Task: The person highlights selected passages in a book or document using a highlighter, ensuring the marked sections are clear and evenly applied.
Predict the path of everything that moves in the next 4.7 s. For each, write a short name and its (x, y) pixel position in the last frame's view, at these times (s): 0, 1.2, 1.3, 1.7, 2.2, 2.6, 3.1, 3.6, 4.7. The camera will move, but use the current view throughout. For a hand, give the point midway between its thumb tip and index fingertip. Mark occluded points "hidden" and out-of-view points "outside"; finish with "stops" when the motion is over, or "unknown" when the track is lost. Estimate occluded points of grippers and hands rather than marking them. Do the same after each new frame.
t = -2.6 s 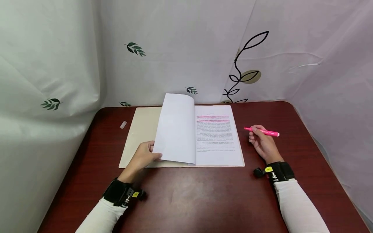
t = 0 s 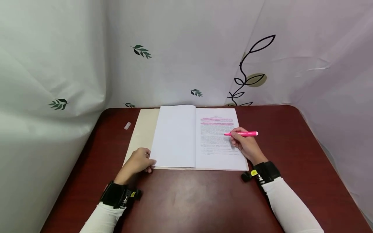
left hand: (148, 163) (172, 136) (178, 133) (200, 138) (204, 146) unknown

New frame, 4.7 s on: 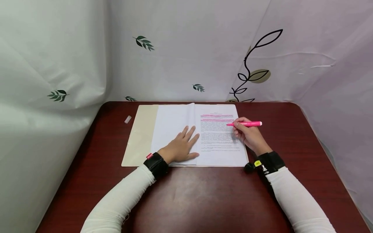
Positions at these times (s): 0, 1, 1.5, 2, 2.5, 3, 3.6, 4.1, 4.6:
pink highlighter: (245, 124) (222, 113) (214, 114) stops
right hand: (233, 123) (211, 114) (203, 117) (202, 119) stops

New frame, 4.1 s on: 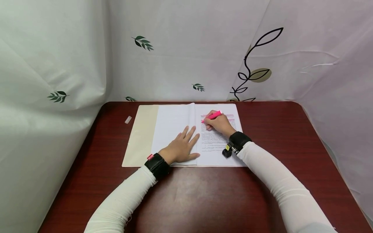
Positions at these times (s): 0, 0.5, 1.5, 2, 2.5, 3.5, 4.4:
pink highlighter: (213, 116) (213, 116) (215, 117) (216, 116) (218, 116) (221, 117) (224, 116)
right hand: (203, 120) (203, 120) (206, 121) (207, 121) (208, 121) (211, 121) (214, 121)

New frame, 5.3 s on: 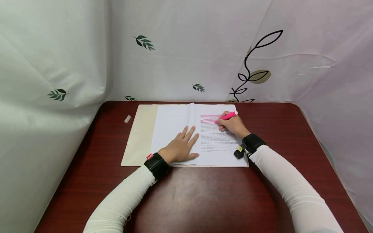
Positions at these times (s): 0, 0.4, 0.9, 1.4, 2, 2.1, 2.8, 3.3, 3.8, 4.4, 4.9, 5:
pink highlighter: (227, 117) (229, 117) (230, 117) (231, 117) (233, 117) (233, 117) (235, 118) (237, 118) (239, 118) (241, 118) stops
right hand: (217, 121) (218, 121) (219, 121) (220, 121) (222, 122) (223, 122) (225, 122) (227, 122) (228, 122) (230, 121) stops

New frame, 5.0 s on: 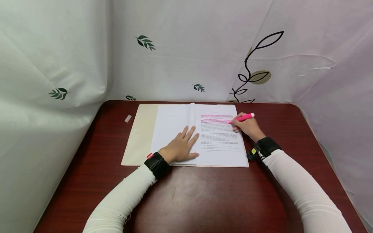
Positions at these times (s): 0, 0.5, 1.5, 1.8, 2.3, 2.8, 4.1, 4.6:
pink highlighter: (242, 118) (244, 119) (247, 120) (248, 119) (251, 111) (233, 108) (213, 118) (212, 118)
right hand: (232, 122) (233, 121) (237, 122) (237, 122) (238, 113) (220, 110) (203, 121) (202, 122)

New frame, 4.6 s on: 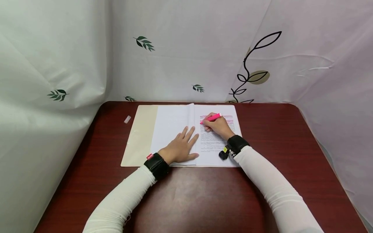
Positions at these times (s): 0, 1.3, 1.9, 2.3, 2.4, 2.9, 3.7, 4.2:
pink highlighter: (212, 118) (212, 118) (214, 118) (215, 119) (216, 118) (217, 118) (221, 119) (222, 119)
right hand: (201, 122) (203, 122) (204, 122) (206, 122) (206, 122) (207, 123) (210, 123) (212, 123)

